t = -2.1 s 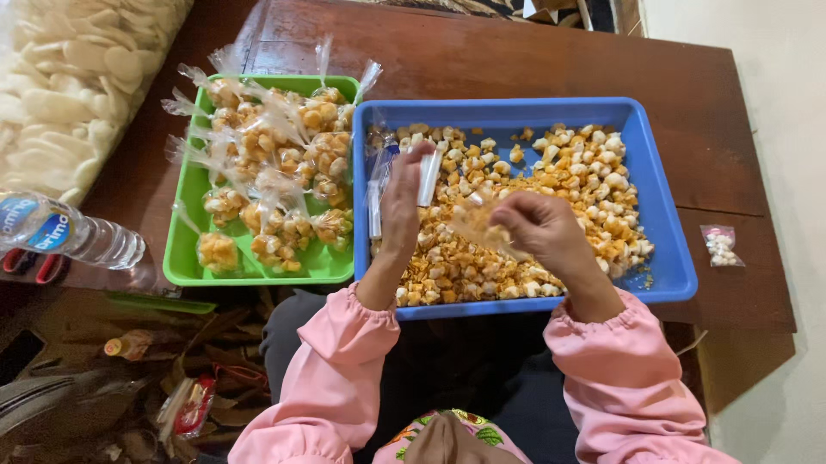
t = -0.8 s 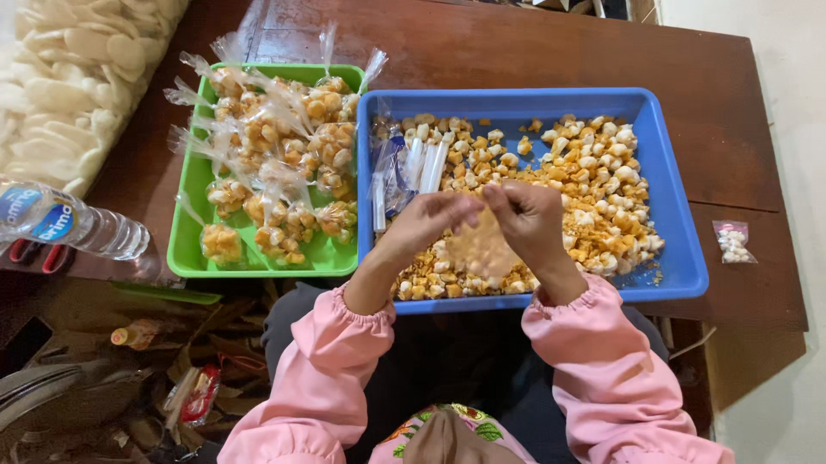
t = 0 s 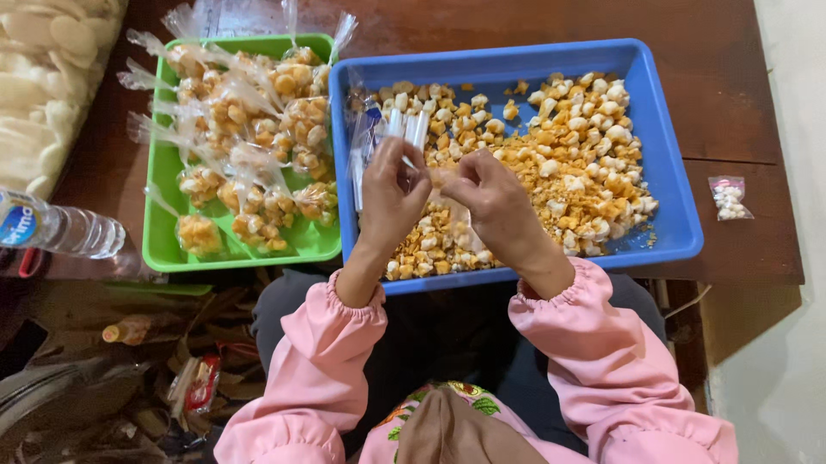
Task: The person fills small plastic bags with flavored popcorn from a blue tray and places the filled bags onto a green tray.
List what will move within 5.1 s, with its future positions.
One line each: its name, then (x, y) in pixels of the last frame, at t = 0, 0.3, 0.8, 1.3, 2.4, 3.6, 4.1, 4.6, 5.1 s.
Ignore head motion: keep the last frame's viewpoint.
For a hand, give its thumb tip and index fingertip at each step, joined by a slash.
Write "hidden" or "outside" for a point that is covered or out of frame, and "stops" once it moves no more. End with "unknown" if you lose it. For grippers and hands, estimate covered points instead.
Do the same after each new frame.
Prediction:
small clear plastic popcorn bag: (452, 213) (445, 208) (444, 163) (458, 171) (455, 174) (463, 171) (434, 157) (470, 178) (483, 179)
left hand: (425, 175)/(423, 168) (419, 162)/(441, 177) (424, 170)/(441, 149) (435, 173)/(450, 145) (447, 184)/(468, 150) (452, 185)/(465, 142) (423, 175)/(430, 129) (456, 195)/(474, 151) (468, 195)/(484, 143)
right hand: (463, 178)/(446, 189) (468, 180)/(471, 198) (575, 167)/(595, 167) (492, 191)/(488, 178) (462, 179)/(464, 175) (463, 186)/(469, 143) (467, 249)/(469, 222) (478, 202)/(479, 159) (581, 222)/(587, 203)

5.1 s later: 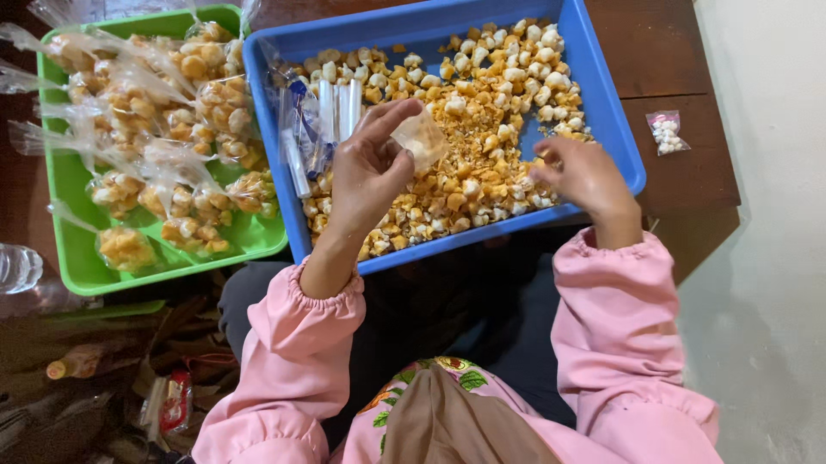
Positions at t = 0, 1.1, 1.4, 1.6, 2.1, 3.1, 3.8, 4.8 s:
small clear plastic popcorn bag: (419, 139) (377, 120) (376, 120) (380, 123) (395, 119) (404, 124) stops
left hand: (407, 159)/(414, 100) (354, 124)/(354, 73) (352, 122)/(352, 74) (362, 125)/(361, 79) (385, 136)/(382, 82) (398, 140)/(394, 87) (394, 141)/(393, 91) (394, 144)/(407, 92)
right hand: (529, 172)/(534, 153) (505, 164)/(501, 152) (460, 138)/(459, 128) (497, 99)/(483, 105) (442, 105)/(450, 86) (425, 122)/(410, 93) (540, 169)/(537, 168) (424, 146)/(389, 93)

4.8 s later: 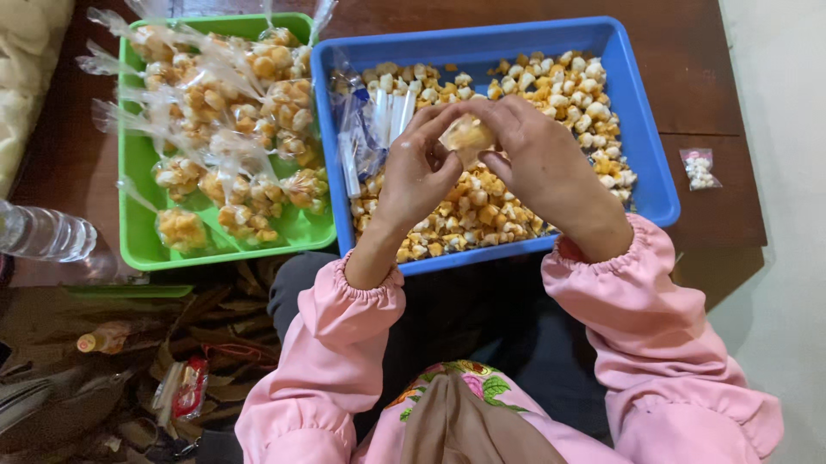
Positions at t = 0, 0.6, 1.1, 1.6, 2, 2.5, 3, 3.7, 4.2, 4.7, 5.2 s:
small clear plastic popcorn bag: (467, 138) (432, 161) (424, 178) (460, 214) (451, 228) (470, 183) (517, 234) (482, 185) (482, 184) (479, 193) (478, 200)
left hand: (452, 152)/(470, 105) (424, 127)/(427, 83) (438, 134)/(414, 61) (479, 170)/(492, 196) (480, 187)/(486, 194) (470, 143)/(471, 141) (492, 204)/(492, 198) (479, 141)/(485, 132) (488, 157)/(480, 148) (484, 152)/(480, 152) (478, 168)/(484, 167)
right hand: (480, 156)/(458, 104) (442, 128)/(446, 123) (428, 154)/(445, 154) (540, 68)/(547, 115) (462, 212)/(480, 171) (480, 153)/(473, 175) (485, 180)/(502, 210) (478, 157)/(480, 151) (491, 154)/(489, 154) (484, 161)/(484, 154) (483, 179)/(489, 196)

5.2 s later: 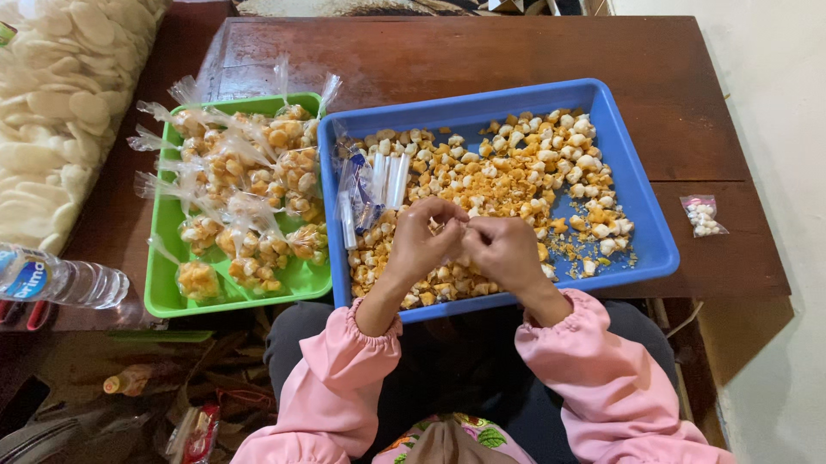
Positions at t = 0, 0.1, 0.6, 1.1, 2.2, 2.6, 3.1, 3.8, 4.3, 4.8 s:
small clear plastic popcorn bag: (461, 255) (464, 255) (481, 254) (463, 250) (201, 243) stops
small clear plastic popcorn bag: hidden hidden hidden hidden hidden (391, 171) (416, 210) (441, 226) (448, 252) (424, 235)
left hand: (461, 225)/(466, 224) (462, 222)/(468, 222) (476, 239)/(471, 245) (459, 217)/(466, 227) (170, 243)/(146, 234) (252, 215)/(247, 204) (413, 230)/(405, 227) (417, 198)/(449, 197) (471, 266)/(457, 194) (406, 198)/(412, 212)
right hand: (466, 235)/(473, 251) (471, 228)/(473, 251) (486, 225)/(492, 241) (491, 200)/(485, 208) (227, 226)/(221, 200) (371, 175)/(395, 145) (431, 208)/(423, 209) (456, 237)/(449, 244) (450, 238)/(453, 257) (439, 249)/(453, 228)

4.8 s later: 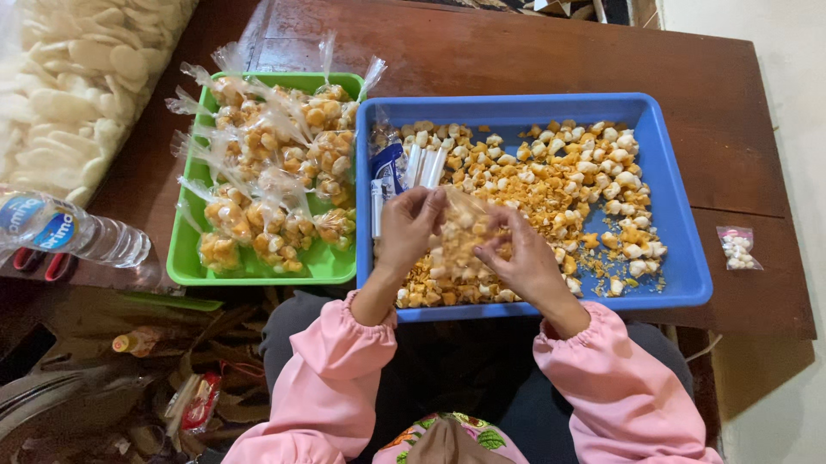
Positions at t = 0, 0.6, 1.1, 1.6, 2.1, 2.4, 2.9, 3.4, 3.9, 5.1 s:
small clear plastic popcorn bag: (458, 232) (488, 248) (473, 257) (493, 247) (470, 234) (472, 243) (458, 240) (428, 190) (443, 198) (448, 197)
left hand: (445, 192)/(449, 207) (482, 212)/(478, 231) (453, 192)/(463, 241) (471, 204)/(481, 239) (482, 206)/(463, 221) (476, 207)/(462, 219) (439, 200)/(448, 203) (406, 179)/(421, 168) (423, 198)/(439, 183) (439, 206)/(445, 166)
right hand: (471, 248)/(487, 228) (519, 201)/(508, 205) (472, 232)/(483, 253) (497, 198)/(520, 233) (460, 224)/(488, 199) (486, 215)/(477, 216) (474, 222)/(476, 237) (465, 234)/(460, 210) (488, 206)/(488, 183) (477, 240)/(480, 222)

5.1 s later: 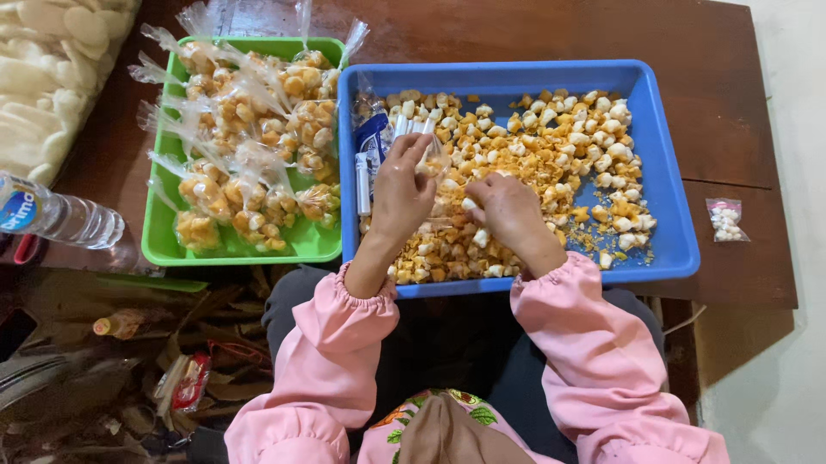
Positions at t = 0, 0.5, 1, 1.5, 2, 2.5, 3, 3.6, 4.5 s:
small clear plastic popcorn bag: (436, 170) (442, 177) (464, 182) (467, 196) (449, 165) (485, 186) (462, 172) (447, 171) (486, 186)
left hand: (427, 179)/(433, 137) (424, 181)/(434, 142) (466, 195)/(472, 154) (465, 201)/(475, 162) (437, 179)/(444, 138) (479, 203)/(490, 165) (449, 186)/(464, 155) (428, 174)/(442, 153) (467, 196)/(486, 160)
right hand: (467, 215)/(470, 197) (466, 212)/(465, 196) (467, 186)/(477, 170) (475, 189)/(473, 178) (480, 246)/(487, 226) (490, 189)/(502, 169) (504, 199)/(514, 195) (506, 213)/(510, 197) (492, 195)/(489, 168)

